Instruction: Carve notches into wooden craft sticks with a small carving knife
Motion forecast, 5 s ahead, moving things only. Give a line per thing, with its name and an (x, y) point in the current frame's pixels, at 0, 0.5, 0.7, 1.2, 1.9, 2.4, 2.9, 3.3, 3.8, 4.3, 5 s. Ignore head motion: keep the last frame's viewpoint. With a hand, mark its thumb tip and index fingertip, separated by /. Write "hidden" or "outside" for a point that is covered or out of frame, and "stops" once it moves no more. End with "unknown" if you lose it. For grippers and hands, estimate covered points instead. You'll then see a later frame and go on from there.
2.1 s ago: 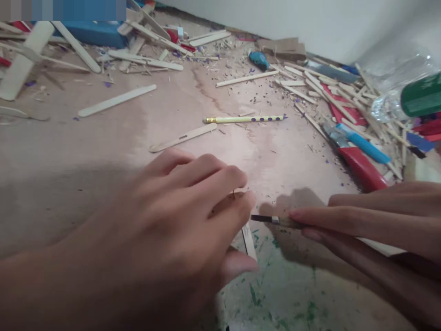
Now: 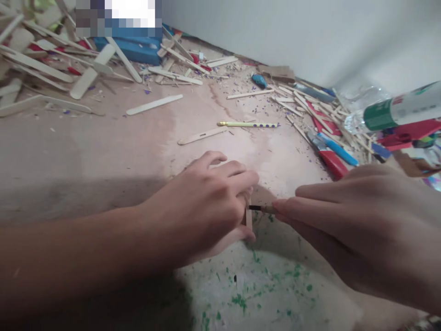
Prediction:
small carving knife: (296, 213) (307, 212) (315, 215) (375, 230) hidden hidden hidden (326, 167) (322, 169) (312, 166) (312, 189)
short wooden craft stick: (249, 215) (248, 214) (247, 214) (245, 217) (253, 223) (251, 223) (250, 200) (248, 193) (240, 195) (244, 196) (244, 196)
left hand: (251, 235)/(238, 207) (255, 229)/(244, 196) (254, 227)/(247, 195) (234, 189)/(244, 198) (233, 200)/(233, 214) (237, 204)/(228, 215) (233, 184)/(223, 197) (234, 202)/(213, 218) (239, 212)/(247, 182) (243, 211)/(242, 175) (246, 213)/(243, 175)
right hand: (285, 215)/(283, 237) (281, 208)/(271, 221) (291, 213)/(273, 217) (349, 212)/(340, 226) unknown

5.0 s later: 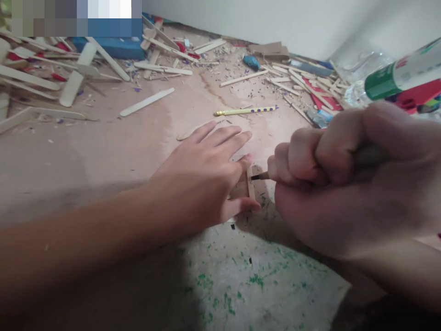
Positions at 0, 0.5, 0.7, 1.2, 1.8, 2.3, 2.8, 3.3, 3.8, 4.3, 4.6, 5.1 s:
small carving knife: (320, 165) (319, 158) (313, 156) (320, 152) (311, 161) (308, 169) (310, 174) (312, 168) (331, 160) (327, 195) (325, 184) (357, 160)
short wooden craft stick: (250, 184) (252, 182) (253, 183) (254, 182) (253, 182) (256, 181) (254, 182) (254, 183) (251, 185) (254, 186) (253, 182) (260, 180)
left hand: (254, 200)/(247, 164) (256, 201)/(249, 162) (256, 201)/(249, 160) (260, 199)/(251, 160) (257, 199)/(249, 161) (258, 196)/(247, 164) (256, 197)/(248, 163) (257, 197)/(252, 160) (251, 191)/(241, 166) (248, 190)/(238, 168) (250, 188)/(237, 183) (253, 175)/(237, 186)

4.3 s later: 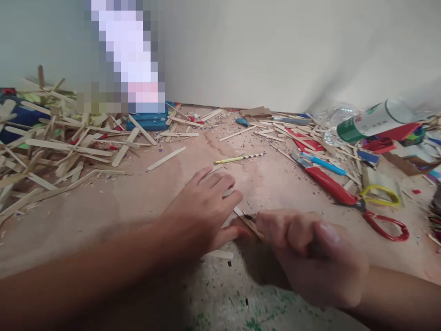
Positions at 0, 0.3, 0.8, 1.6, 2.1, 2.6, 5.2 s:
small carving knife: (286, 235) (285, 226) (297, 210) (288, 206) (291, 202) (296, 207) hidden
short wooden craft stick: (248, 222) (245, 219) (250, 218) (248, 216) (250, 214) stops
left hand: (243, 226)/(233, 206) (243, 225)/(232, 220) (244, 213)/(231, 223) (247, 212)/(230, 223) (239, 206)/(231, 219) (226, 203)/(237, 214) (235, 221)/(230, 229)
right hand: (315, 220)/(307, 257) (312, 202)/(305, 241) (341, 168)/(320, 228) (298, 160)/(314, 218) (305, 170)/(323, 217) (329, 166)/(321, 198) unknown

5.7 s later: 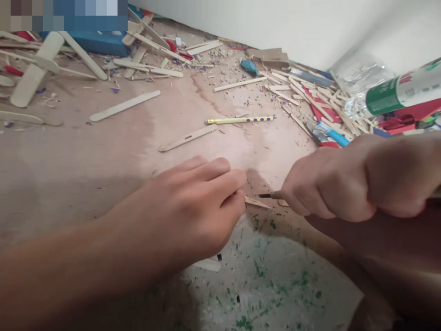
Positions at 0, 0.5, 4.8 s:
small carving knife: hidden (341, 183) (375, 116)

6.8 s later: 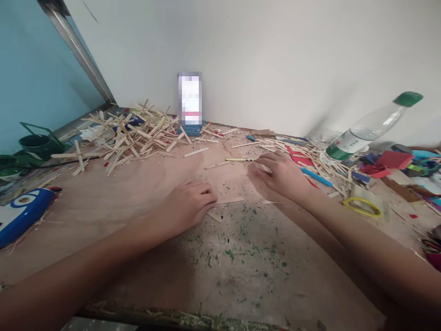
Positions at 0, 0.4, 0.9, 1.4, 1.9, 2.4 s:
small carving knife: (265, 169) (268, 171) (271, 172) (274, 174) stops
yellow pencil with blue dots: (240, 160) (241, 159) (276, 166) (259, 179) (249, 183) (241, 184)
left hand: (215, 210)/(212, 202) (190, 197)/(197, 200) (194, 197)/(194, 208) (190, 189)/(196, 204) (207, 204)/(213, 210) (208, 202)/(210, 209)
right hand: (250, 174)/(252, 165) (248, 170)/(248, 160) (248, 169)/(249, 173) (231, 187)/(231, 191) (228, 194)/(231, 196) (229, 195)/(231, 195)

